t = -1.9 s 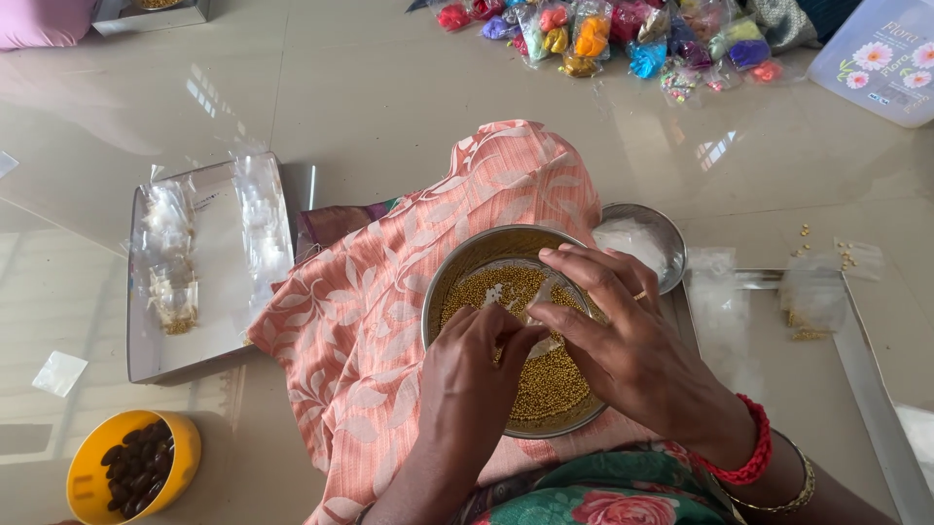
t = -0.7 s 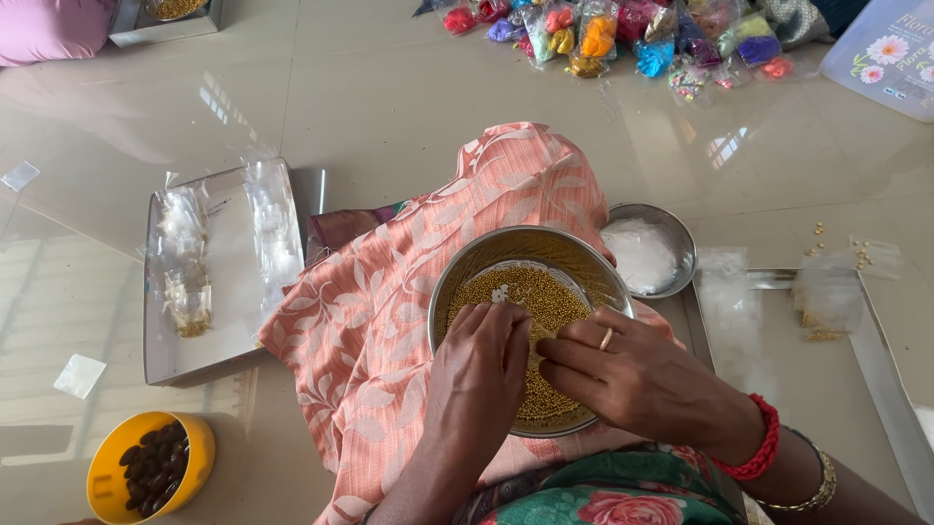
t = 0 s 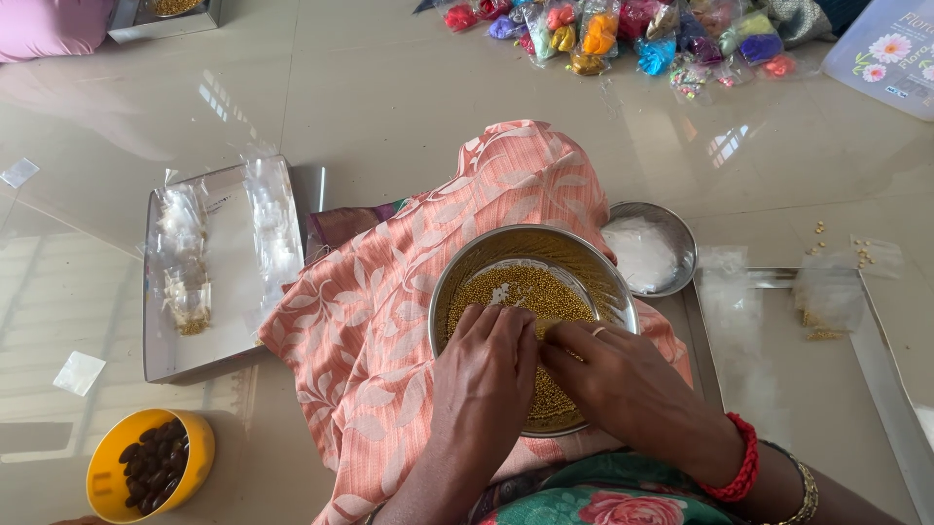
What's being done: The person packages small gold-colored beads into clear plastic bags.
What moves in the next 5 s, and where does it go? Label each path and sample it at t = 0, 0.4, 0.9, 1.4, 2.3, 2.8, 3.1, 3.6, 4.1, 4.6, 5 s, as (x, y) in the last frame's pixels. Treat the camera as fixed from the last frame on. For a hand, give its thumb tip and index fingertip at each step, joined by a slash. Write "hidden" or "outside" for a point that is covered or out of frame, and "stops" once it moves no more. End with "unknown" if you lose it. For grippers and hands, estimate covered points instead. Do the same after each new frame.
small clear plastic bag: (539, 338) (536, 342) (539, 343) (542, 341) (550, 325) (536, 321) (545, 330) (542, 327) (521, 314) (516, 328) (521, 324)
left hand: (533, 327)/(526, 324) (525, 345)/(540, 308) (522, 351)/(532, 324) (533, 339)/(542, 316) (543, 329)/(546, 315) (565, 351)/(511, 262) (581, 397)/(540, 269) (566, 383)/(541, 279) (524, 338)/(536, 314) (495, 329)/(504, 296) (497, 328)/(504, 296)
right hand: (560, 382)/(547, 357) (557, 397)/(533, 368) (564, 411)/(537, 382) (562, 406)/(538, 380) (560, 380)/(545, 359) (559, 371)/(549, 353) (566, 377)/(553, 359) (565, 380)/(551, 357) (567, 382)/(533, 354) (578, 338)/(558, 313) (571, 386)/(538, 360)

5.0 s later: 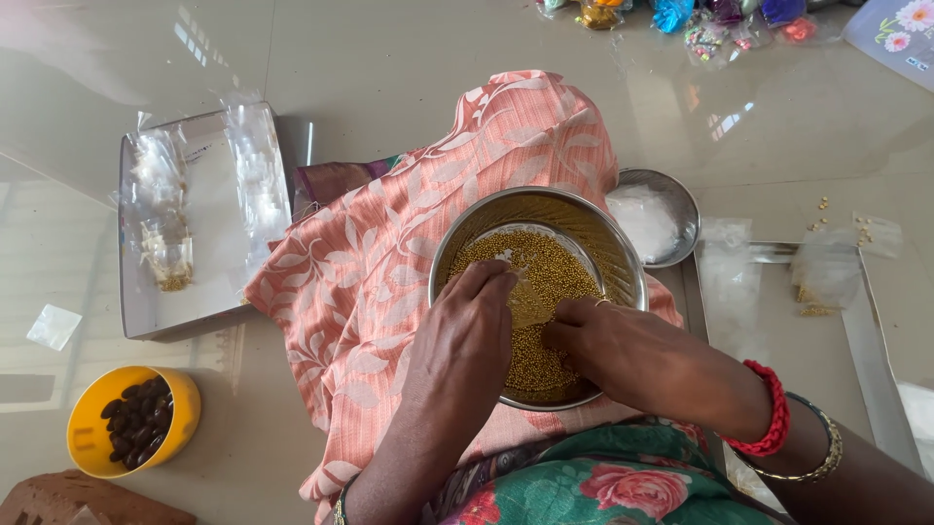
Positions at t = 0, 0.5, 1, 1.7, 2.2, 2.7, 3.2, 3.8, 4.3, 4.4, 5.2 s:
small clear plastic bag: (530, 300) (514, 305) (523, 313) (533, 310) (524, 299) (532, 277) (553, 249) (568, 242) (559, 221) (564, 221) (731, 196)
left hand: (505, 304)/(513, 271) (501, 304)/(510, 265) (516, 315)/(523, 281) (532, 322)/(524, 279) (499, 288)/(515, 265) (504, 277)/(511, 260) (532, 289)/(512, 282) (548, 309)/(540, 307) (528, 270)/(523, 283) (527, 270)/(524, 278) (476, 267)/(462, 209)
right hand: (577, 366)/(544, 338) (573, 331)/(553, 322) (557, 289)/(535, 284) (540, 282)/(526, 267) (575, 252)/(562, 239) (563, 292)/(532, 259) (577, 272)/(553, 263) (576, 256)/(555, 256) (553, 295)/(543, 220) (550, 296)/(543, 216) (725, 222)/(718, 211)

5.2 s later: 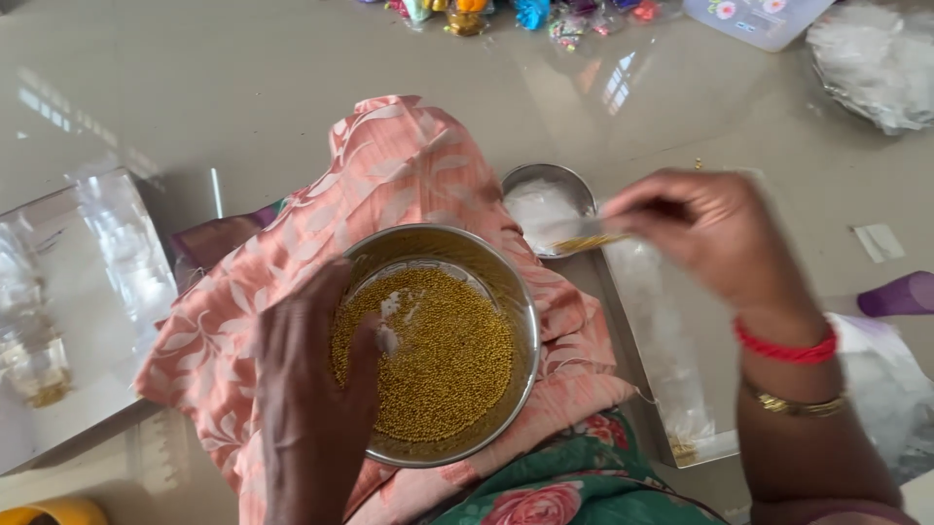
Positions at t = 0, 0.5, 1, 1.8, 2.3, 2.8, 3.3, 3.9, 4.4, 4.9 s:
small clear plastic bag: (576, 233) (698, 266) (719, 251) (714, 234) (728, 258) stops
small clear plastic bag: hidden hidden hidden hidden hidden hidden hidden hidden (549, 206) (553, 173)
left hand: (368, 325)/(337, 268) (322, 350)/(304, 296) (316, 356)/(292, 296) (309, 360)/(282, 298) (306, 361)/(295, 296) (324, 357)/(318, 297) (328, 358)/(319, 300) (328, 360)/(318, 301) (325, 366)/(321, 303) (344, 360)/(323, 298)
right hand: (617, 220)/(609, 211) (718, 269)/(713, 268) (733, 250)/(736, 246) (676, 259)/(679, 244) (642, 220)/(644, 209) (542, 254)/(552, 216) (536, 248)/(550, 222) (534, 241)/(544, 193) (561, 204)/(563, 201) (581, 167)/(582, 149)

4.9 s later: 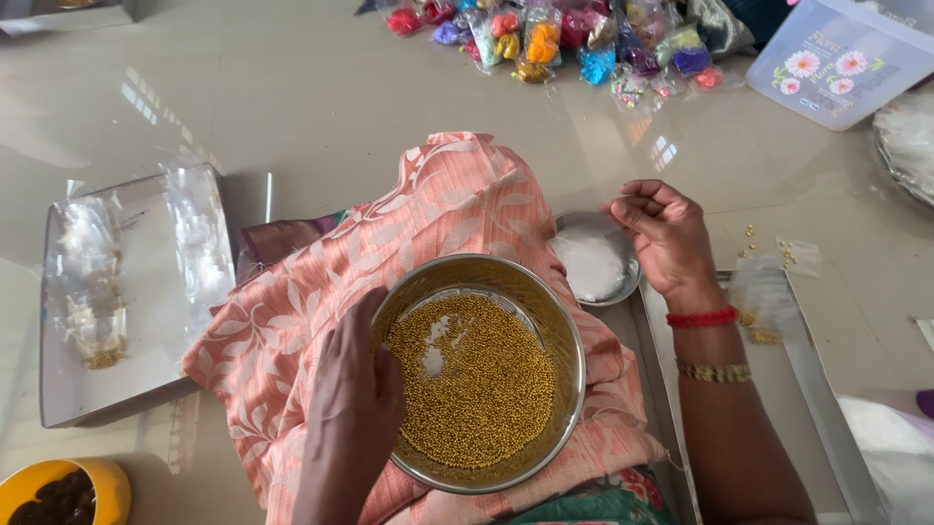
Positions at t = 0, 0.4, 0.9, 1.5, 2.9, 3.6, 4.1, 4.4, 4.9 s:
small clear plastic bag: (595, 209) (520, 303) (498, 331) (493, 319) (458, 347) (462, 348) (478, 352) (486, 356) (480, 351)
left hand: (384, 353)/(376, 291) (508, 353)/(475, 291) (487, 339)/(484, 348) (492, 349)/(472, 346) (435, 363)/(441, 325) (439, 363)/(442, 329) (447, 368)/(459, 331) (467, 368)/(471, 342) (473, 356)/(469, 341)
right hand: (624, 206)/(627, 189) (555, 289)/(561, 278) (534, 305)/(526, 280) (533, 350)/(515, 308) (515, 415)/(495, 371) (513, 388)/(493, 384) (538, 376)/(517, 370) (495, 353)/(473, 338) (485, 349)/(472, 332)

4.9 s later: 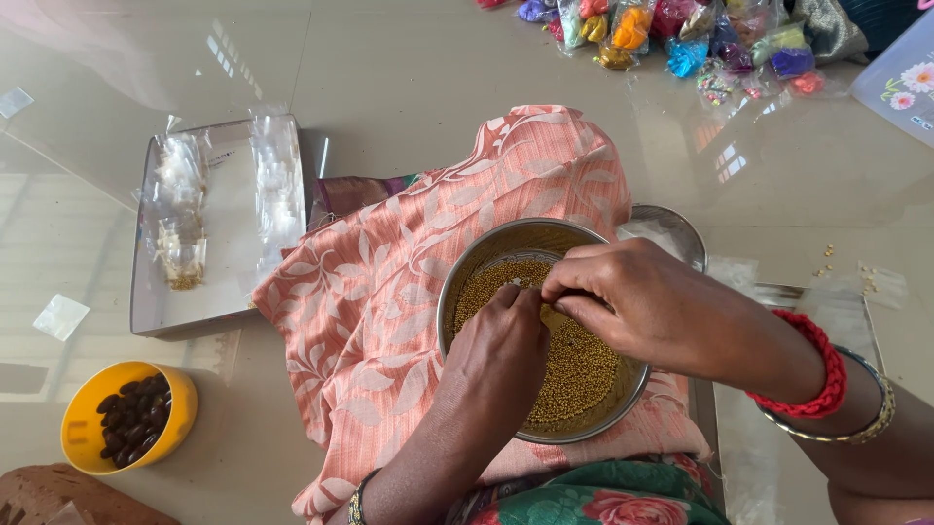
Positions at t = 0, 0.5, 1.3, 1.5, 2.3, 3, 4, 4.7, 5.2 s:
small clear plastic bag: (550, 316) (541, 307) (571, 295) (575, 294) (582, 304) (625, 291) (631, 313) (827, 229) (840, 340)
left hand: (540, 322)/(536, 308) (536, 319)/(540, 292) (541, 315)/(544, 293) (543, 314)/(544, 293) (556, 332)/(556, 304) (551, 320)/(559, 295) (569, 333)/(581, 319) (499, 298)/(463, 230) (464, 294)/(447, 247)
right hand: (560, 312)/(547, 296) (586, 325)/(581, 301) (590, 388)/(542, 375) (597, 384)/(556, 369) (599, 332)/(565, 300) (597, 340)/(578, 294) (612, 345)/(597, 321) (840, 265)/(866, 206) (850, 373)/(842, 367)

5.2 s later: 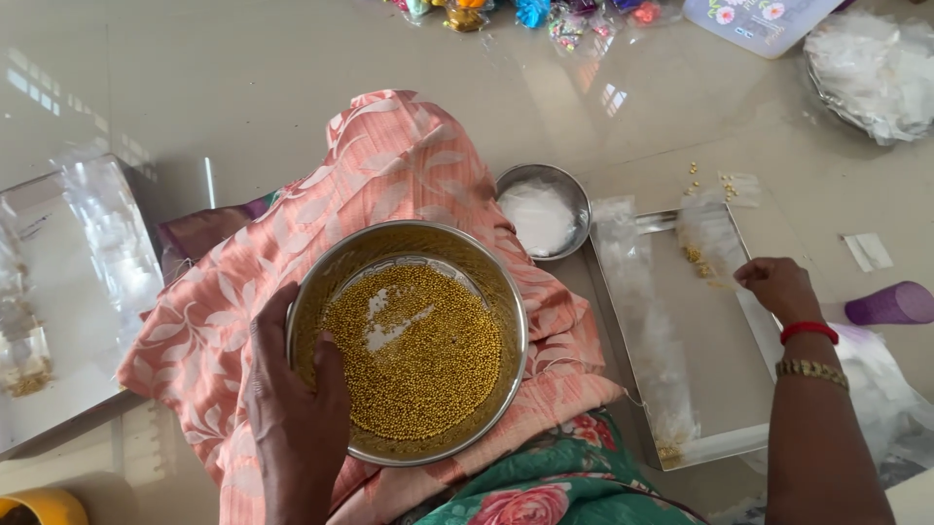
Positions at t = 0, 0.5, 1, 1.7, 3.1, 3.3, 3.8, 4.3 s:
small clear plastic bag: (724, 262) (710, 257) (709, 247) (714, 270) stops
small clear plastic bag: hidden hidden hidden hidden (543, 169) (519, 220) (449, 308) (446, 331)
left hand: (322, 337)/(288, 291) (315, 343)/(288, 294) (316, 341)/(285, 294) (323, 349)/(294, 299) (334, 347)/(301, 294) (372, 333)/(334, 280) (422, 338)/(439, 323) (448, 348)/(427, 369)
right hand: (745, 283)/(739, 279) (725, 267)/(740, 252) (686, 265)/(727, 261) (540, 229)/(554, 202) (581, 165)/(580, 152) (573, 196)/(562, 176) (507, 290)/(495, 266) (491, 321)/(477, 266)

